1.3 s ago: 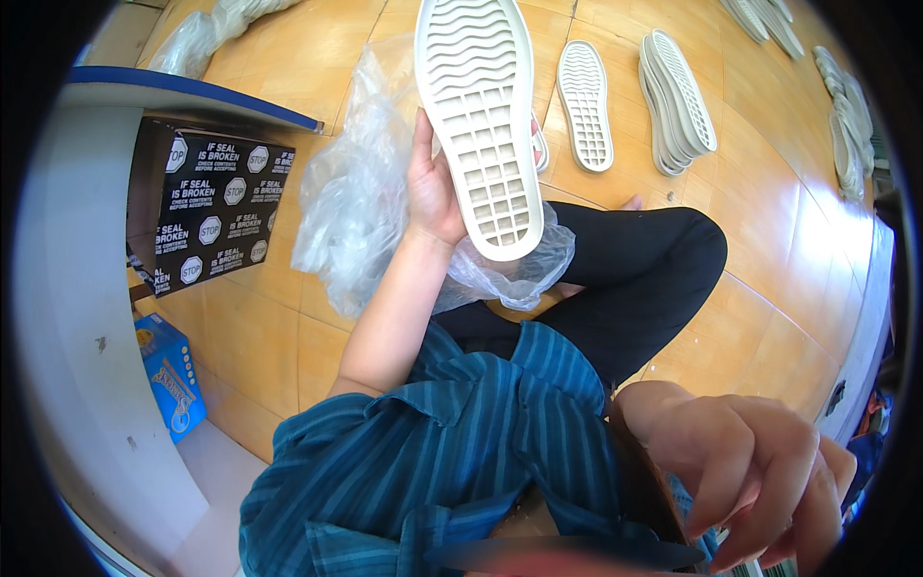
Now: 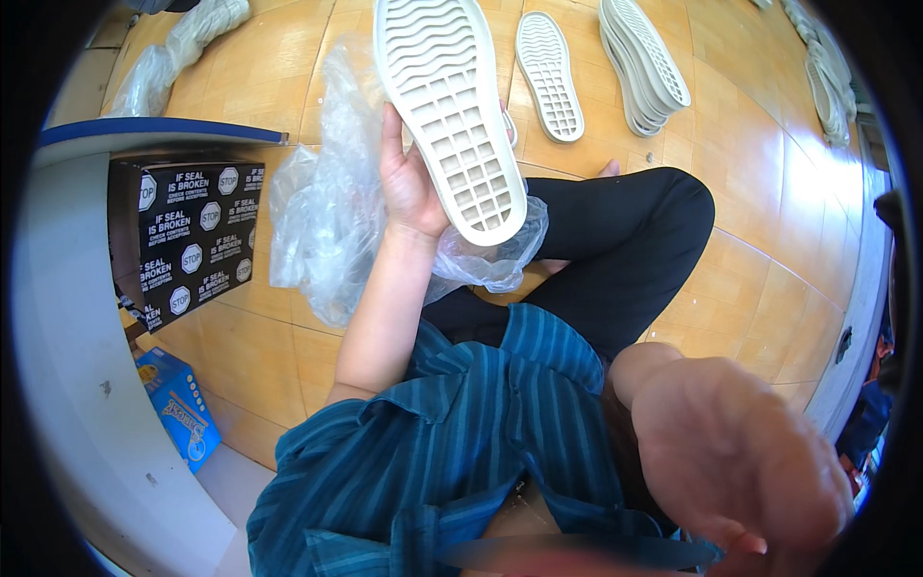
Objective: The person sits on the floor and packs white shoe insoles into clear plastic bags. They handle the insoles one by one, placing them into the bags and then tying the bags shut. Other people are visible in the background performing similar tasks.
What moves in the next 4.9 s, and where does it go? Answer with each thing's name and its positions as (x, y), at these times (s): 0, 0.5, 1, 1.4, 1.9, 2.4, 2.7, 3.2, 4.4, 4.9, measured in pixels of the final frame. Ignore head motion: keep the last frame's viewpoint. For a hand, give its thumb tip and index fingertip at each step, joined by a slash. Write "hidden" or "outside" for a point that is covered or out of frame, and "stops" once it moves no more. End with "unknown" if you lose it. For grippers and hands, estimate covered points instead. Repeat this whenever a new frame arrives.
white shoe sole: (453, 108) (454, 104) (450, 99) (458, 101) (458, 104) (472, 116) (479, 117) (476, 115) (460, 100) (447, 97)
left hand: (377, 109)/(461, 74) (378, 106)/(462, 72) (385, 106)/(462, 76) (405, 101)/(456, 77) (433, 104)/(457, 91) (442, 106)/(462, 96) (437, 106)/(461, 94) (435, 108)/(454, 90) (421, 89)/(448, 85) (387, 94)/(464, 63)
right hand: (759, 575)/outside outside unknown

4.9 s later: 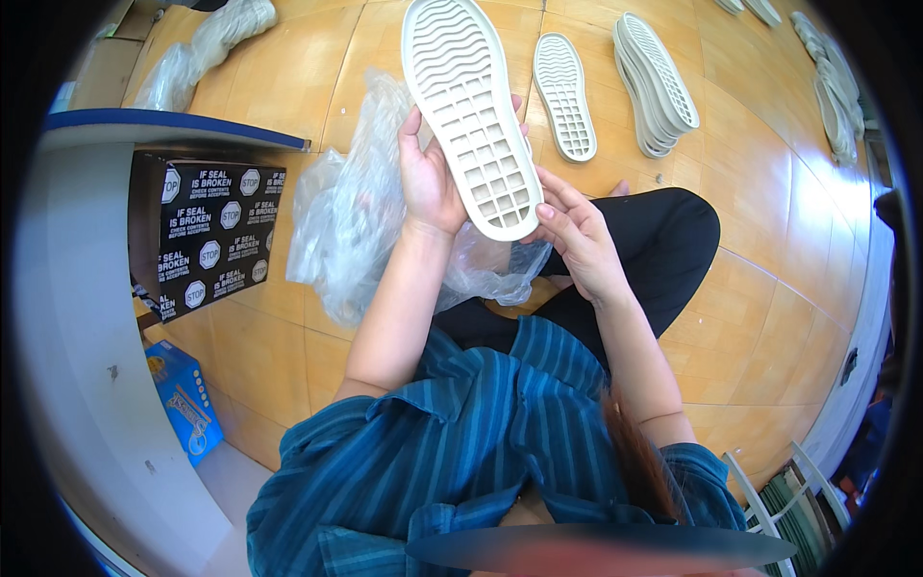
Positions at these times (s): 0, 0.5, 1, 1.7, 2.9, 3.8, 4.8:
white shoe sole: (470, 115) (472, 138) (488, 127) (564, 81) stops
white shoe sole: (487, 92) (487, 92) (487, 92) (487, 92) (493, 119) (543, 142) (497, 127)
left hand: (413, 109)/(486, 83) (408, 111)/(487, 92) (434, 115)/(478, 108) (453, 139)/(452, 136) (472, 123)/(495, 104) (542, 156)/(507, 98) (447, 140)/(492, 114)
right hand: (540, 205)/(527, 168) (527, 239)/(535, 179) (565, 163)/(523, 147) (523, 129)/(538, 90) (522, 218)/(534, 191) (569, 187)/(523, 202) (546, 203)/(525, 172)

